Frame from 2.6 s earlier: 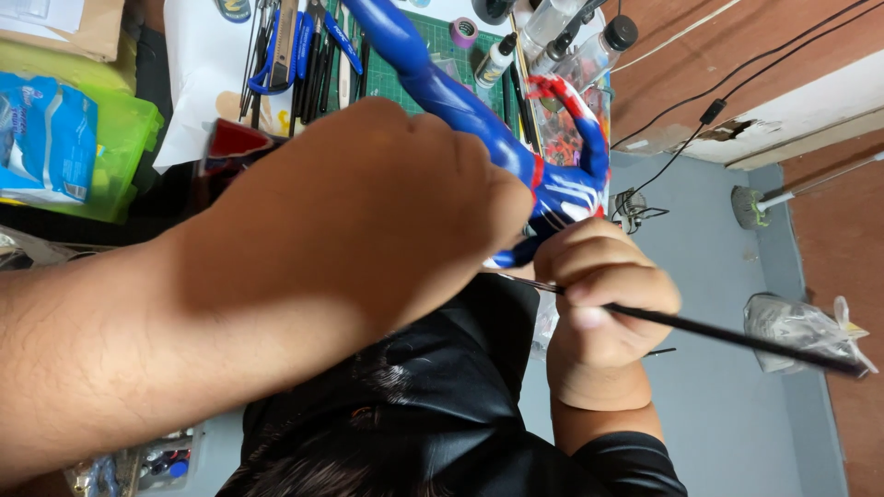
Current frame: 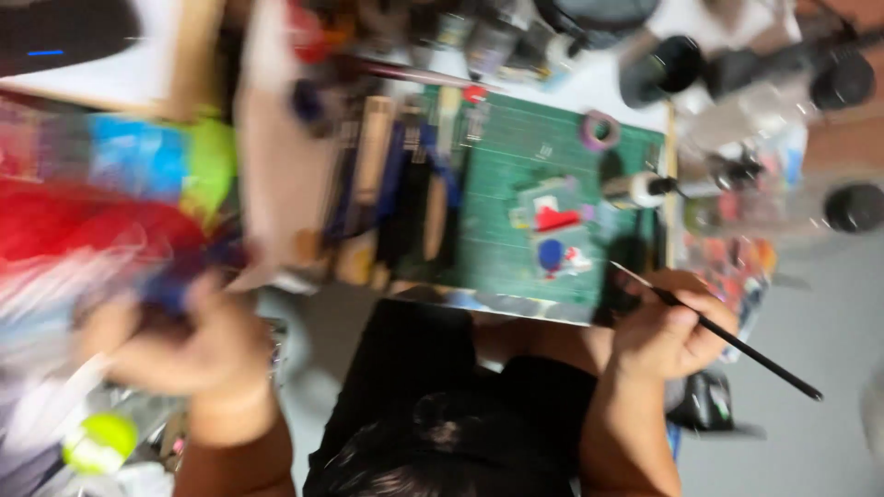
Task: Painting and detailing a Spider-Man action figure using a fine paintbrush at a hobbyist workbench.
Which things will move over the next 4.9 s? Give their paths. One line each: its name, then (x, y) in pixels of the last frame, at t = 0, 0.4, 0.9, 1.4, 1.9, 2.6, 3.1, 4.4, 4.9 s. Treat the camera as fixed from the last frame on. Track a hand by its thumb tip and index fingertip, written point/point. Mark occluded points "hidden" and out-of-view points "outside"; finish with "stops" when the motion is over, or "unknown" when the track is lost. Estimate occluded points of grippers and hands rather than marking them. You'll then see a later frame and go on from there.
Spider-Man action figure: (110, 248) (350, 239) (588, 343) (639, 422) (658, 435) (660, 436) (661, 439) (670, 447) (667, 445)
fine black paintbrush: (716, 329) (752, 491) outside outside outside outside stops
left hand: (202, 284)/(133, 297) (358, 339)/(315, 296) (545, 430)/(516, 379) (570, 493)/(548, 441) outside/(565, 452) (582, 496)/(571, 456) (582, 496)/(572, 457) outside/(575, 466) (588, 496)/(580, 464)
right hand: (686, 319)/(688, 302) (711, 455)/(735, 438) outside outside outside outside outside outside outside

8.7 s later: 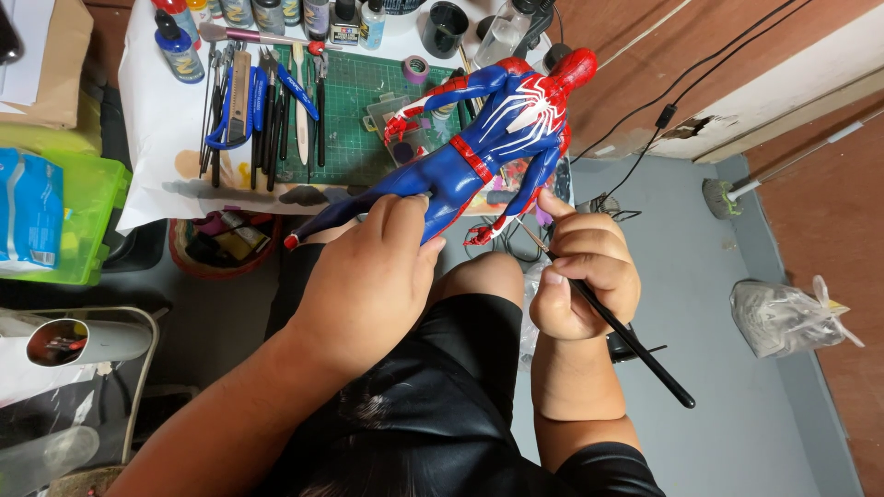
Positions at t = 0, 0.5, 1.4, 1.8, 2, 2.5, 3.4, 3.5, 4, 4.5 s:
Spider-Man action figure: (468, 162) (470, 162) (324, 86) outside outside outside outside stops
fine black paintbrush: (608, 316) (607, 318) (599, 275) (522, 277) (510, 284) (500, 299) (503, 298) (507, 296) (501, 286) (491, 272)
left hand: (437, 238)/(419, 207) (438, 240)/(419, 209) (311, 201)/(273, 161) (265, 83)/(237, 37) (331, 30)/outside (362, 43)/(362, 10) (318, 70)/(305, 16) (228, 116)/(221, 94) (11, 220)/(12, 236) (46, 228)/(22, 226)
right hand: (548, 272)/(557, 269) (547, 272)/(555, 268) (566, 252)/(572, 245) (489, 255)/(490, 252) (490, 269)/(489, 265) (482, 287)/(480, 284) (485, 288)/(484, 285) (491, 286)/(490, 283) (486, 279)/(484, 278) (476, 263)/(469, 264)

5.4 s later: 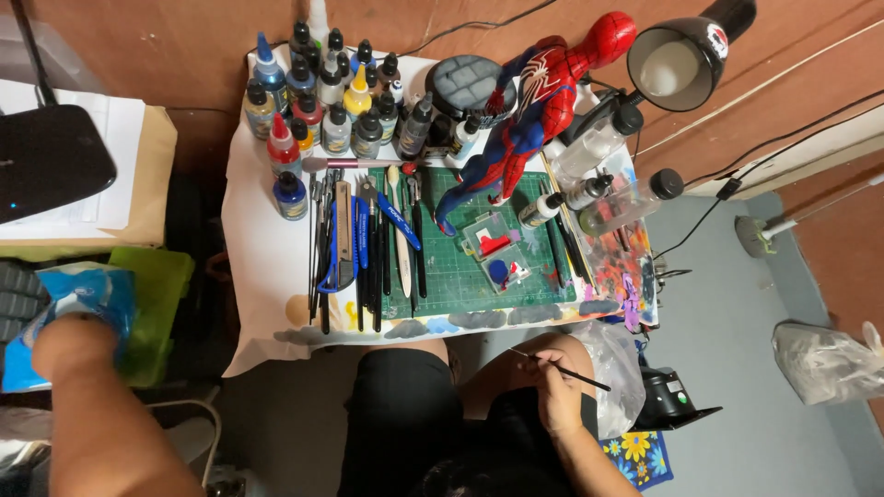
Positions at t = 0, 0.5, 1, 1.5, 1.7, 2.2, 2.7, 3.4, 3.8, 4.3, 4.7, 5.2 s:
fine black paintbrush: (561, 369) (562, 368) (561, 370) (559, 367) (557, 366) (556, 367) (555, 367) (652, 460) (668, 455) (643, 473) (616, 461) (625, 465)
white tissue sheet: hidden hidden hidden hidden hidden hidden (4, 335) (415, 470) (480, 492) (529, 394) (559, 405) (582, 428)
left hand: (97, 330)/(88, 334) (73, 313)/(71, 326) (46, 332)/(45, 332) (114, 321)/(73, 318) (117, 328)/(55, 330) (95, 327)/(76, 331) outside (422, 466)/(423, 463) outside (503, 423)/(510, 389) (512, 428)/(534, 389) (541, 459)/(555, 410)
right hand: (543, 360)/(538, 358) (544, 362)/(539, 356) (543, 361)/(538, 358) (541, 357)/(538, 354) (538, 357)/(533, 353) (537, 357)/(532, 354) (536, 357)/(531, 355) (639, 469)/(630, 442) (670, 455)/(651, 434) (631, 472)/(626, 455) (604, 458)/(600, 447) (613, 461)/(602, 448)

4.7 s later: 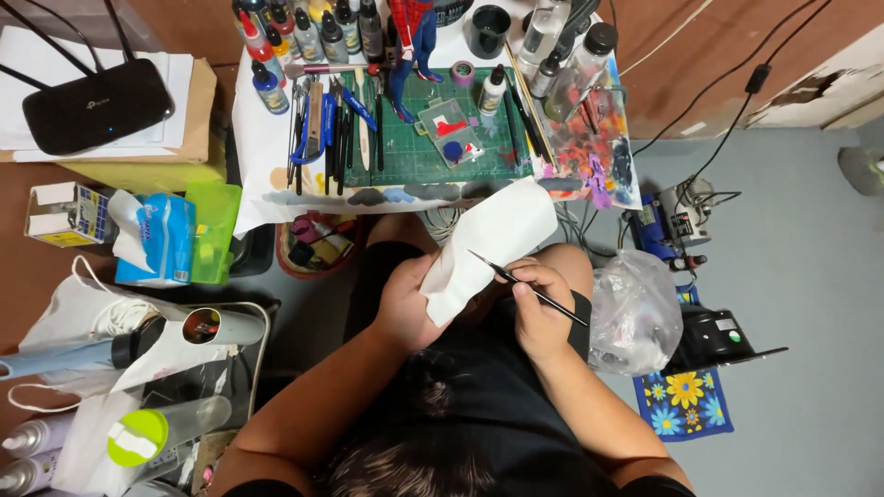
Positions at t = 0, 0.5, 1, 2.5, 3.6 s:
white tissue sheet: (486, 248) (489, 253) (493, 258) (429, 213) (476, 263)
left hand: (438, 264)/(465, 238) (445, 272)/(469, 241) (454, 270)/(461, 266) (391, 237)/(389, 239) (440, 273)/(441, 264)
right hand: (517, 284)/(516, 277) (524, 286)/(517, 278) (517, 289)/(508, 282) (539, 296)/(537, 296) (510, 305)/(504, 319)

